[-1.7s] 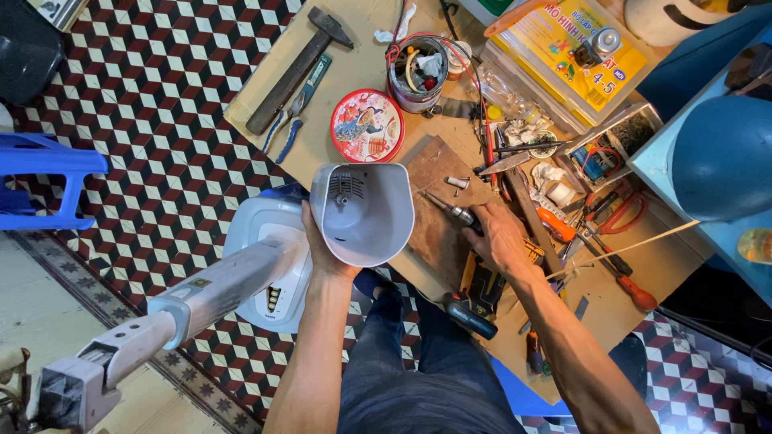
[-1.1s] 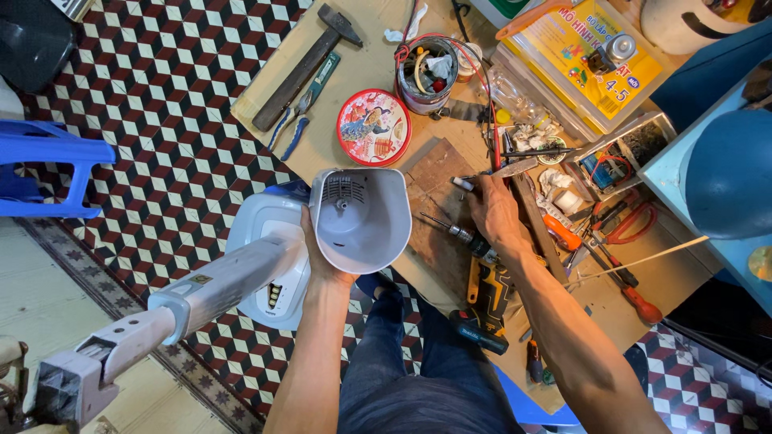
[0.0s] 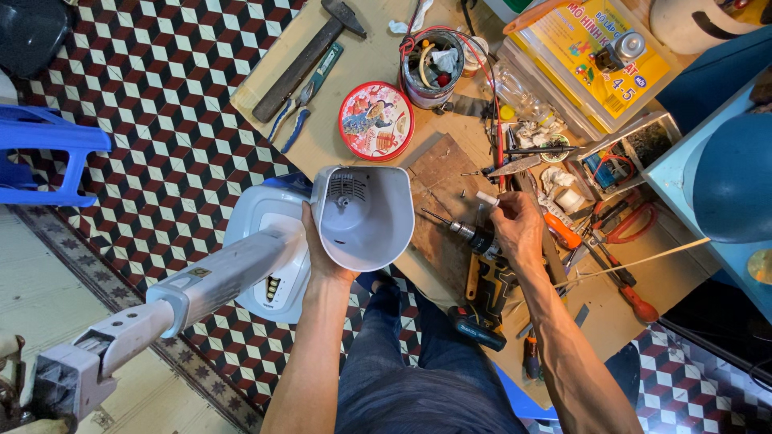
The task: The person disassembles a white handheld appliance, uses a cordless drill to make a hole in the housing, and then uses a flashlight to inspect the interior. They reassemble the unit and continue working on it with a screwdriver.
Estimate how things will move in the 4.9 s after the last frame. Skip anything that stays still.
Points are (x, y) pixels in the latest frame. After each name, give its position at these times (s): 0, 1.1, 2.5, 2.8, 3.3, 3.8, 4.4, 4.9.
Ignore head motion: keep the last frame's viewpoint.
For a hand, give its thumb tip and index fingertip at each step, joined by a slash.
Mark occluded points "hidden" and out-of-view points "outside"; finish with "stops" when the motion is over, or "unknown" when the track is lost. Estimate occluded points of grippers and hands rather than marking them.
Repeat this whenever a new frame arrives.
small metal screw: (463, 194) (463, 194) (463, 194) (463, 194) (463, 194) (463, 194) (458, 185) (454, 177)
left hand: (301, 204)/(346, 182) (308, 197)/(349, 176) (306, 197)/(352, 178) (303, 203)/(347, 181) (290, 215)/(329, 199) (286, 220)/(327, 203) (281, 223)/(321, 206) (288, 221)/(332, 196)
right hand: (496, 208)/(501, 199) (483, 210)/(503, 183) (503, 199)/(492, 196) (497, 202)/(495, 197) (485, 199)/(485, 196) (498, 196)/(500, 193) (460, 198)/(466, 188) (461, 176)/(456, 179)

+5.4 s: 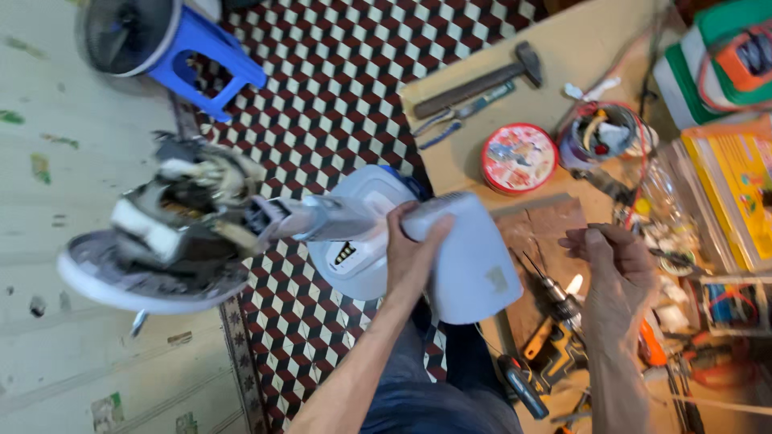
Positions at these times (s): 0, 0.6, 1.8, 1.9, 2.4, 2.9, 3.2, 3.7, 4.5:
white plastic motor housing: (464, 257) (426, 283) (227, 160) (235, 153) (240, 159) (211, 192) (222, 186) (226, 189) (239, 194)
white pedestal fan body: (296, 223) (296, 223) (362, 203) (360, 201) (357, 197) (362, 201) (370, 206) stops
left hand: (449, 222)/(416, 203) (450, 339)/(370, 253) (129, 369)/(158, 299) (113, 352)/(147, 277) (93, 324)/(141, 243) (77, 327)/(136, 236) (93, 322)/(153, 238) (111, 321)/(165, 237) (97, 301)/(156, 214)
right hand: (595, 238)/(593, 233) (419, 292)/(472, 217) (200, 63)/(254, 33) (204, 61)/(262, 28) (212, 63)/(264, 32) (162, 108)/(241, 77) (189, 103)/(265, 92) (204, 99)/(272, 101) (249, 140)/(293, 117)

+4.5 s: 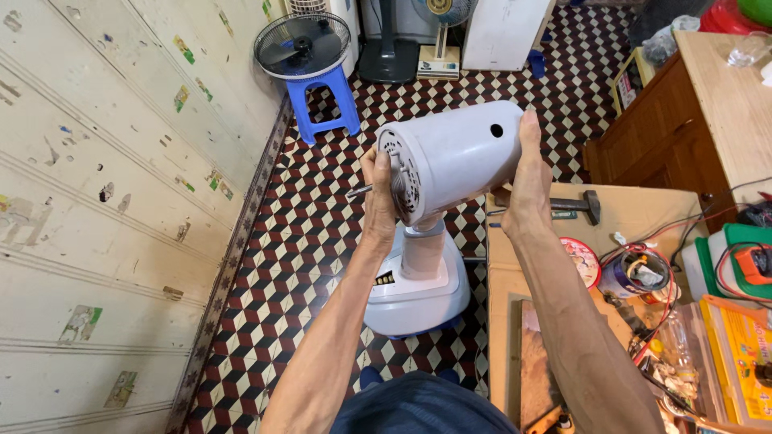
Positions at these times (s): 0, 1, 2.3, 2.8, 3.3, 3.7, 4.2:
white plastic motor housing: (461, 154) (445, 167) (416, 164) (448, 164) (464, 176) (466, 172) (463, 170)
white pedestal fan body: (421, 253) (397, 280) (409, 275) (411, 263) (415, 271) (418, 267) (412, 271)
left hand: (380, 160)/(386, 147) (443, 234)/(395, 230) (412, 261)/(443, 210) (381, 118)/(398, 111) (455, 101)/(460, 120) (448, 99)/(457, 102) (437, 254)/(453, 124)
right hand: (534, 119)/(503, 134) (518, 139)/(499, 138) (445, 238)/(461, 233) (475, 231)/(467, 225) (462, 230)/(466, 226) (474, 229)/(474, 223) (477, 232)/(474, 225)

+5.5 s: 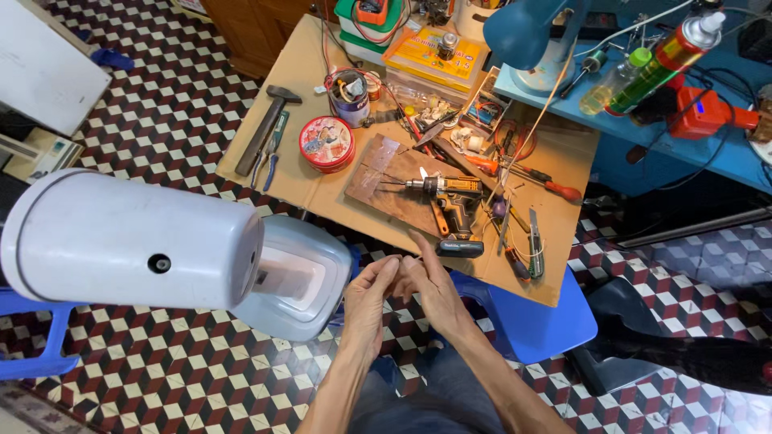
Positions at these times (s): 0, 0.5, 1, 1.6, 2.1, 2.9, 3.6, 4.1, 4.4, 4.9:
white plastic motor housing: (139, 245) (139, 245) (139, 245) (139, 245) (139, 245) (139, 245) (173, 191) (192, 186) (190, 184) (184, 199)
yellow and black cordless drill: (455, 200) (460, 204) (446, 173) (509, 298) (502, 325) (505, 315) (470, 257) (460, 250) (459, 249) (465, 233)
small metal screw: (402, 259) hidden hidden (345, 225) (330, 256) (326, 253) (307, 202) (290, 190) (285, 189) (299, 153)
left hand: (390, 263)/(399, 261) (336, 311)/(341, 309) (368, 283)/(373, 279) (331, 235)/(346, 227) (313, 259)/(334, 249) (316, 263)/(333, 245) (247, 244)/(47, 164) (253, 232)/(88, 169) (257, 234)/(104, 168) (268, 253)/(97, 208)
right hand: (414, 258)/(412, 234) (453, 228)/(467, 228) (435, 204)/(444, 198) (500, 315)/(491, 287) (490, 343)/(480, 322) (482, 340)/(457, 304) (450, 286)/(435, 240) (438, 276)/(422, 235) (436, 274)/(417, 236) (439, 255)/(424, 217)

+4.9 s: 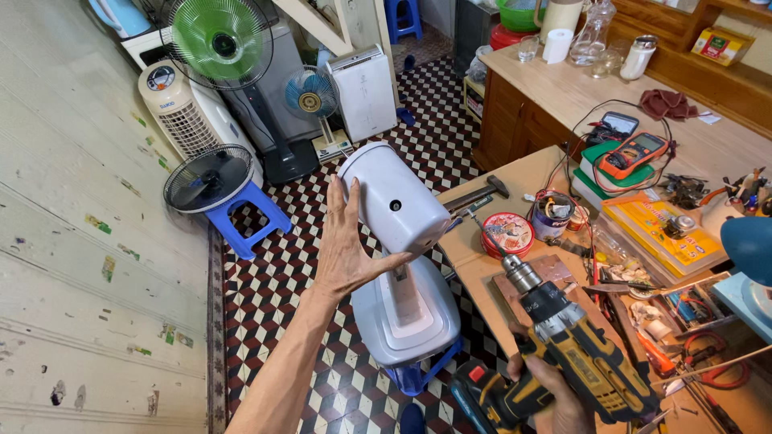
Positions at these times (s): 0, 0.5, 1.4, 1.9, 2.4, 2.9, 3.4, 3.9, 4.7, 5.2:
white plastic motor housing: (394, 199) (393, 200) (393, 194) (398, 197) (391, 197) (396, 191) (401, 191) (398, 195) (372, 180) (371, 181)
yellow and black cordless drill: (569, 356) (503, 243) (490, 221) (488, 217) (489, 228) (494, 239) (495, 237) (496, 245) (511, 353) (505, 336)
small metal screw: (470, 213) (470, 137) hidden hidden (436, 128) (443, 137) (437, 136) (438, 142) (402, 220) (403, 212)
left hand: (411, 262)/(353, 180) (409, 266)/(344, 179) (411, 250)/(343, 174) (405, 242)/(353, 172) (396, 247)/(344, 168) (390, 229)/(334, 172) (396, 189)/(354, 131) (384, 187)/(359, 142) (356, 170)/(336, 127) (354, 171)/(334, 126)
right hand: (534, 355)/(539, 319) (469, 242)/(484, 226) (456, 217)/(475, 204) (449, 216)/(468, 204) (455, 229)/(468, 217) (463, 241)/(473, 226) (464, 237)/(479, 221) (465, 249)/(475, 227) (480, 358)/(477, 338) (473, 339)/(472, 313)

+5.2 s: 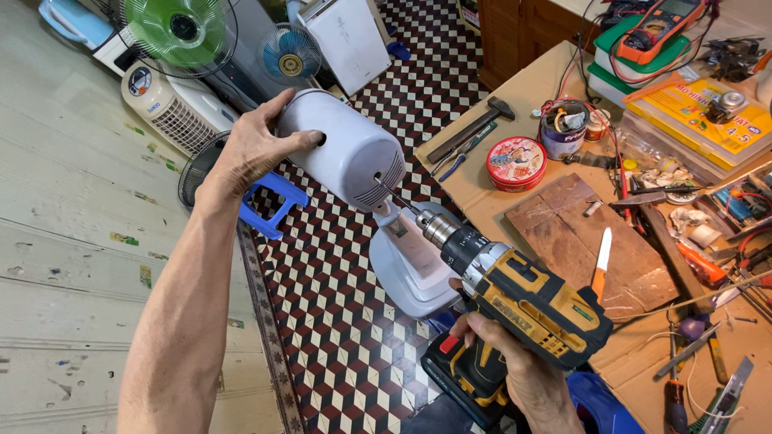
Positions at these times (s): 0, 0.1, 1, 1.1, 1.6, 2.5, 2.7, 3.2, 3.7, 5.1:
yellow and black cordless drill: (516, 307) (517, 306) (505, 289) (507, 288) (504, 285) (505, 277) (506, 279) (498, 273) (504, 262) (504, 269)
right hand: (478, 317)/(476, 284) (474, 315)/(470, 285) (466, 301)/(461, 274) (467, 298)/(460, 273) (467, 297)/(463, 288) (472, 296)/(466, 286) (470, 293)/(464, 287) (462, 288)/(457, 280) (469, 278)/(466, 259) (467, 286)/(466, 275)

